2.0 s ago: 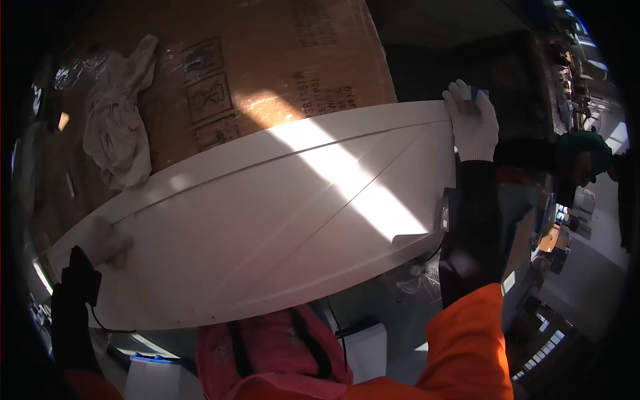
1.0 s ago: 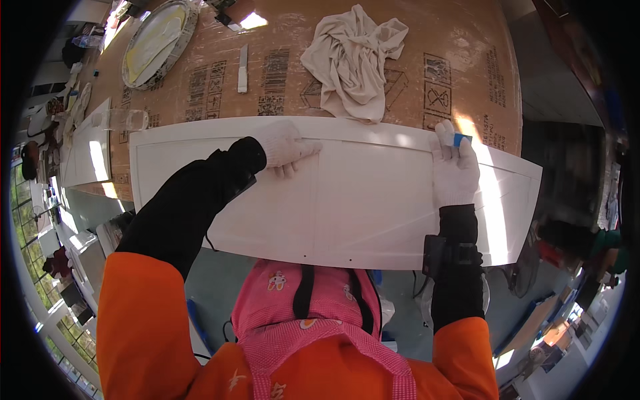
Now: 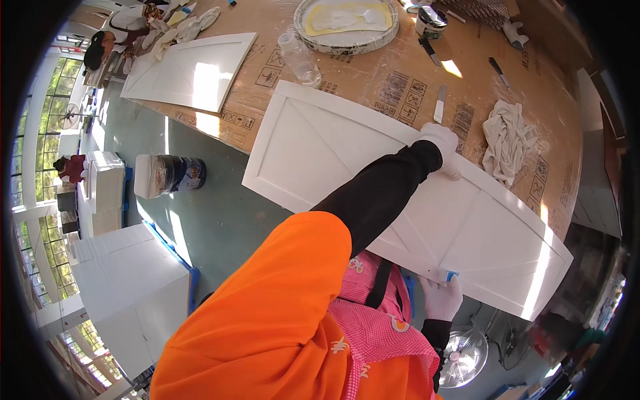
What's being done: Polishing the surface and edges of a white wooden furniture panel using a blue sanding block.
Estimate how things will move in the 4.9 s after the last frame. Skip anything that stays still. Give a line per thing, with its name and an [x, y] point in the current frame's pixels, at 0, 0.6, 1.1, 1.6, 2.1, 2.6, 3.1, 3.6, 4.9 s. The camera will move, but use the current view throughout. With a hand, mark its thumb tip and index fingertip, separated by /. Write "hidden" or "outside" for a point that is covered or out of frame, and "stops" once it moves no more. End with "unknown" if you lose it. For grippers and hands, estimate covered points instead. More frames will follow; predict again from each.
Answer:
long white wooden panel: [415, 200] [456, 180] [481, 217] [460, 227] [455, 223] [448, 223] [440, 215] [388, 181] [388, 181]
blue sanding block: [450, 276] [474, 262] [503, 298] [452, 281] [451, 278] [481, 292] [499, 246] [418, 42] [400, 30]
left hand: [455, 179]/[445, 148] [518, 172]/[523, 121] [449, 234]/[460, 221] [381, 252]/[393, 242] [380, 245]/[391, 237] [380, 247]/[388, 236] [380, 255]/[386, 233] [254, 103]/[248, 93] [312, 49]/[317, 38]
right hand: [456, 278]/[446, 270] [484, 266]/[477, 253] [507, 306]/[501, 280] [456, 287]/[452, 277] [456, 279]/[450, 271] [488, 291]/[477, 293] [505, 243]/[494, 236] [413, 46]/[421, 39] [393, 31]/[403, 28]

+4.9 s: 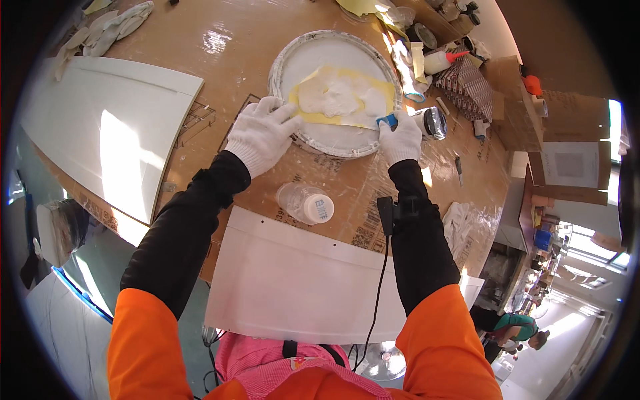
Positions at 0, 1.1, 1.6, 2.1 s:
long white wooden panel: [360, 292] [360, 292] [387, 305] [401, 301]
blue sanding block: [387, 122] [422, 209] [448, 293] [462, 330]
left hand: [282, 136]/[294, 122] [227, 220]/[228, 209] [331, 372]/[335, 368] [409, 280]/[429, 263]
right hand: [379, 122]/[389, 118] [433, 201]/[415, 189] [458, 294]/[447, 280] [460, 331]/[464, 327]

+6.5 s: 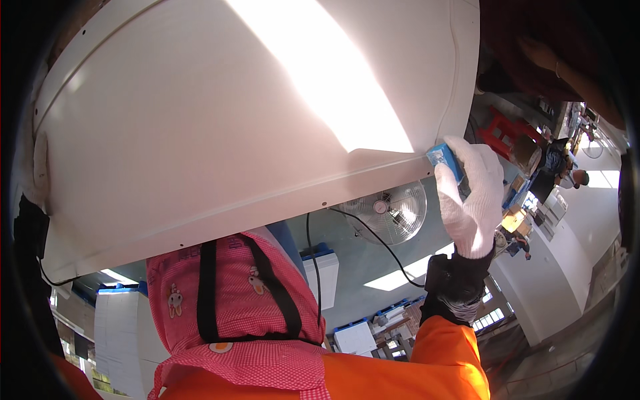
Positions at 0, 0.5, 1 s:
blue sanding block: [444, 162] [475, 183] [456, 142]
right hand: [443, 166]/[454, 137] [481, 185]/[485, 160] [450, 146]/[465, 125]

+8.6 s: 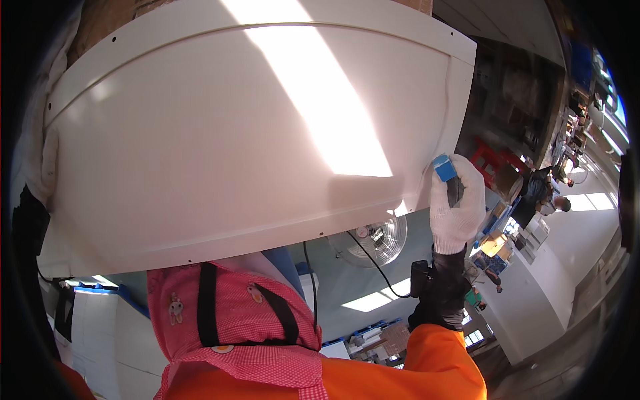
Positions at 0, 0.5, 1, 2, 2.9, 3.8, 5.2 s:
long white wooden panel: [123, 169] [112, 169] [42, 204] [90, 172] [102, 179] stops
blue sanding block: [444, 168] [426, 171] hidden [57, 92] [66, 73] [60, 84] [67, 78]
off-white cloth rag: hidden hidden hidden [464, 66] [404, 190] [432, 125] [435, 136]
right hand: [441, 171]/[452, 163] [410, 180]/[407, 170] unknown

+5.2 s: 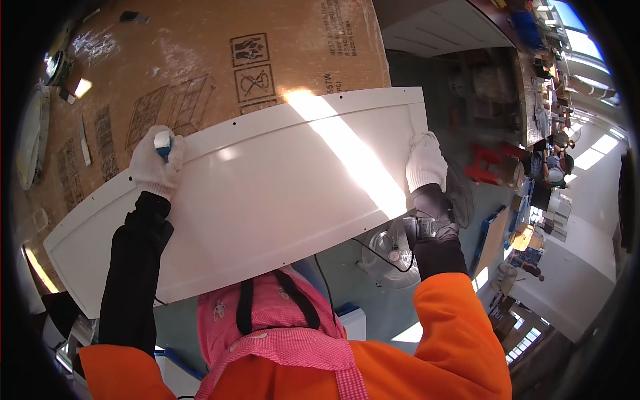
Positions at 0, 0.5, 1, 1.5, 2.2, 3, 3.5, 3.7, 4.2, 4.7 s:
blue sanding block: [163, 144] [165, 142] [166, 139] [160, 142] [159, 145] [160, 150] [148, 155] [159, 146] [154, 144] [155, 141]
off-white cloth rag: [420, 155] [408, 210] [403, 218] [423, 195] [411, 146] [412, 163] [398, 150] [402, 207] [336, 245] [306, 254]
left hand: [176, 137]/[168, 139] [177, 135]/[168, 136] [179, 135]/[170, 134] [178, 137]/[171, 136] [175, 137]/[170, 138] [171, 142]/[167, 143] [163, 145]/[159, 149] [171, 140]/[166, 142] [171, 137]/[166, 139] [175, 133]/[167, 132]
right hand: [416, 146]/[420, 142] [400, 208]/[410, 207] [408, 194]/[418, 200] [415, 182]/[425, 179] [415, 114]/[421, 117] [419, 123]/[421, 126] [410, 126]/[412, 129] [409, 189]/[414, 186] [362, 220]/[364, 221] [293, 240]/[299, 237]

